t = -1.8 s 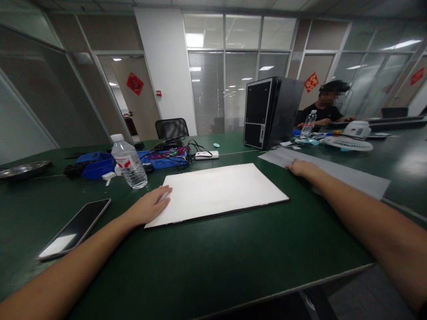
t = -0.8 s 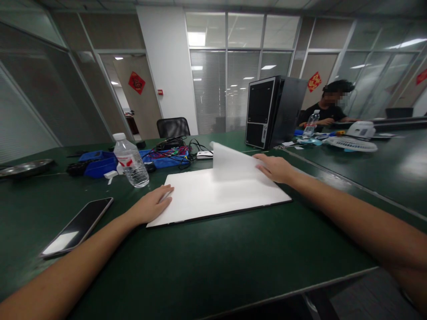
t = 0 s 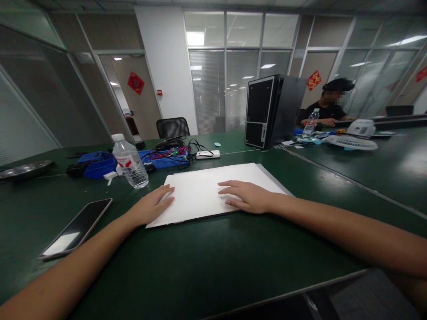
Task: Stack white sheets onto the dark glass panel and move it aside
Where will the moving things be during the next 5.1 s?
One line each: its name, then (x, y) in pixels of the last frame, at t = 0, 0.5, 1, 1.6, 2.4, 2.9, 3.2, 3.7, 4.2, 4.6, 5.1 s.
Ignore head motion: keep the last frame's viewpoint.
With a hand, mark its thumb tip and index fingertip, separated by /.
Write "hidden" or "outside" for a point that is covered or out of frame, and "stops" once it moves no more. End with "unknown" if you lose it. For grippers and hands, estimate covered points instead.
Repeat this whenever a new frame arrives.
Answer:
dark glass panel: hidden hidden hidden hidden hidden hidden (216, 191) (216, 189) (217, 183) (222, 167) (314, 157)
translucent frosted sheet: (220, 189) (217, 189) (216, 189) (216, 188) (216, 189) (216, 189) (216, 186) (215, 177) (217, 178) (221, 160) hidden
left hand: (173, 198)/(173, 189) (168, 199)/(171, 188) (163, 201)/(172, 189) (171, 198)/(173, 189) (175, 197)/(175, 189) (177, 200)/(176, 189) (164, 189)/(169, 186) (165, 199)/(169, 183) (169, 199)/(171, 184) (169, 194)/(168, 182) (172, 197)/(171, 187)
right hand: (227, 203)/(219, 195) (231, 193)/(230, 194) (230, 197)/(228, 196) (228, 221)/(217, 196) (229, 221)/(218, 197) (228, 216)/(218, 207) (231, 213)/(221, 212) (235, 195)/(225, 193) (235, 191)/(226, 188) (257, 161)/(249, 157) (335, 154)/(337, 149)

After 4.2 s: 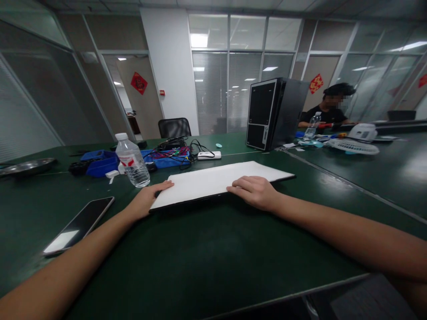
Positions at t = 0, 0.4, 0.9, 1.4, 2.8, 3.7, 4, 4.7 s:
dark glass panel: (219, 184) (224, 168) (316, 161) (325, 161) (216, 192) stops
translucent frosted sheet: (219, 180) (224, 162) hidden hidden (343, 177) (336, 181) stops
right hand: (237, 193)/(228, 189) (259, 163)/(252, 159) (337, 158)/(339, 153) (335, 160)/(336, 158) (275, 170)/(274, 162) (281, 173)/(288, 172) (282, 172)/(286, 172) (278, 171)/(283, 173)

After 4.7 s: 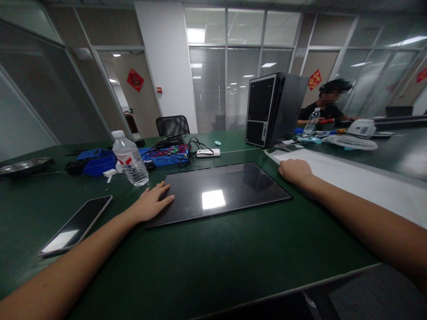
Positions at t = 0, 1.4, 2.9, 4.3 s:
translucent frosted sheet: (337, 178) (221, 183) (217, 189) (219, 188)
right hand: (278, 167)/(283, 169) (252, 189)/(250, 190) (263, 178)/(260, 170) (261, 177)/(261, 172)

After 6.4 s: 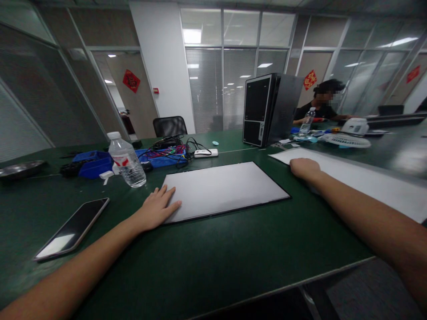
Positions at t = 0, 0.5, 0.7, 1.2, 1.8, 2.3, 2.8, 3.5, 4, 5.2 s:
thin white sheet: (328, 178) (300, 175) (270, 180) (251, 180) (230, 186) (221, 188) (218, 188) (215, 189) stops
left hand: (181, 201)/(174, 189) (181, 201)/(173, 189) (181, 201)/(173, 189) (181, 202)/(173, 189) (180, 201)/(173, 188) (181, 201)/(173, 188) (176, 201)/(173, 188) (170, 199)/(168, 187) stops

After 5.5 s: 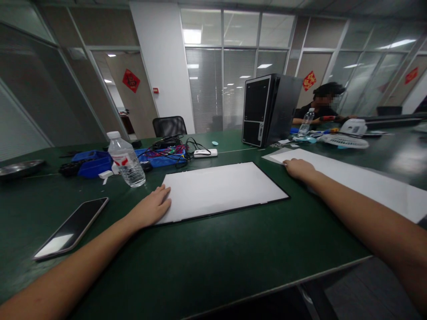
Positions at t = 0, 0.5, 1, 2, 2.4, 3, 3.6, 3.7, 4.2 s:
translucent white sheet: (334, 179) (287, 175) (244, 180) (218, 187) stops
right hand: (286, 166)/(284, 164) (259, 172)/(257, 170) (249, 182)/(245, 179) (248, 185)/(243, 182) (250, 182)/(248, 182) (250, 183)/(247, 183) (249, 185)/(246, 184) stops

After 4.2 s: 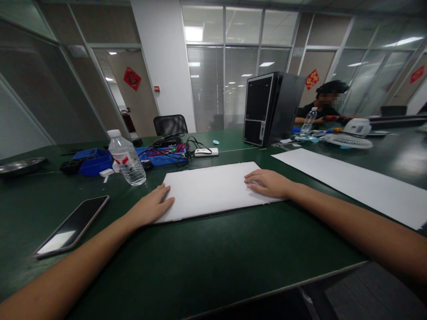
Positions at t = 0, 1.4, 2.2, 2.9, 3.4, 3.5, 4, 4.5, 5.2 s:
translucent white sheet: (215, 188) (191, 193) (191, 193) (191, 193) (191, 193) (191, 193) (191, 193) (191, 193) hidden
opaque white sheet: (345, 179) (345, 179) (341, 178) (275, 176) (256, 178) (256, 178) (235, 185) (229, 185) (220, 187)
right hand: (249, 187)/(245, 185) (249, 187)/(244, 184) (289, 165)/(290, 165) (248, 179)/(248, 178) (275, 164)/(279, 164) (276, 166)/(282, 166) (263, 168)/(265, 165) (264, 171)/(269, 171) (258, 173)/(260, 171)

